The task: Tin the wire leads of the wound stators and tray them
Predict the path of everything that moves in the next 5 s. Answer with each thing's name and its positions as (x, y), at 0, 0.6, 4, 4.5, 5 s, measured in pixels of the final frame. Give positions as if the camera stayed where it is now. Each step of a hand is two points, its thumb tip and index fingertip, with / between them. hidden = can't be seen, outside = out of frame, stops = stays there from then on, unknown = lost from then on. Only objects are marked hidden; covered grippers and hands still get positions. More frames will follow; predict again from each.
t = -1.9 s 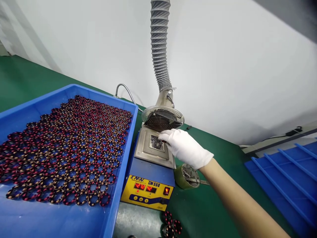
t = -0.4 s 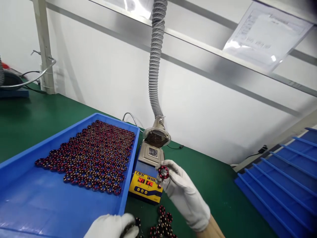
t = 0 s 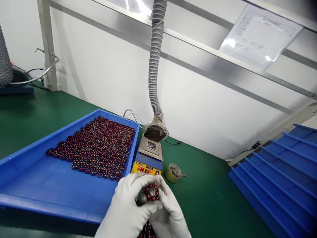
ring stator wound with red and copper wire: (152, 192) (152, 230) hidden hidden hidden
ring stator wound with red and copper wire: hidden hidden (182, 197) (176, 170) (173, 175)
left hand: (155, 204)/(153, 179) (153, 234)/(156, 210) (127, 187)/(125, 182) (168, 174)/(177, 162) (175, 178)/(178, 169)
right hand: (159, 191)/(158, 186) (182, 196)/(177, 203) (182, 200)/(186, 197) (179, 178)/(179, 166) (192, 164)/(183, 169)

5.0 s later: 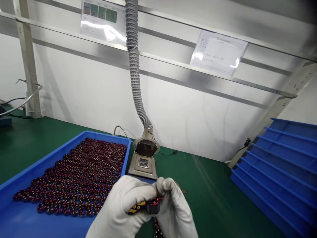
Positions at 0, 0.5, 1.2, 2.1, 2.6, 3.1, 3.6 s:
ring stator wound with red and copper wire: (153, 205) (149, 194) (148, 192) (146, 193) (149, 196) (141, 199) (146, 195)
left hand: (155, 209)/(158, 196) (142, 194)/(149, 187) (133, 181)/(136, 180) (140, 195)/(146, 192) (141, 193)/(146, 193) (143, 182)/(145, 178) (136, 182)/(132, 179)
right hand: (173, 186)/(165, 193) (149, 193)/(149, 182) (154, 192)/(150, 182) (152, 194)/(148, 184) (154, 197)/(151, 185) (141, 202)/(143, 205) (145, 198)/(147, 204)

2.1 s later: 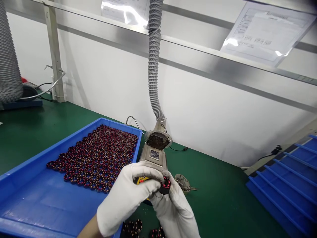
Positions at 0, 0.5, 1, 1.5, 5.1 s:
ring stator wound with red and copper wire: (164, 185) (167, 188) (158, 189) (163, 187) (161, 150)
left hand: (158, 185)/(165, 184) (159, 184)/(166, 185) (162, 174)/(162, 170) (155, 172)/(151, 169) unknown
right hand: (171, 187)/(165, 176) (173, 190)/(168, 177) (157, 191)/(160, 195) (161, 189)/(165, 195) (155, 150)/(157, 151)

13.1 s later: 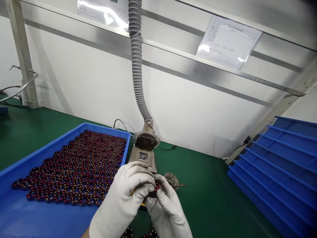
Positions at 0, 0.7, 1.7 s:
ring stator wound with red and copper wire: (154, 189) (154, 195) (160, 186)
left hand: (149, 183)/(155, 186) (146, 180)/(148, 187) (140, 176)/(141, 177)
right hand: (160, 189)/(156, 178) (159, 193)/(155, 181) (159, 191)/(166, 189)

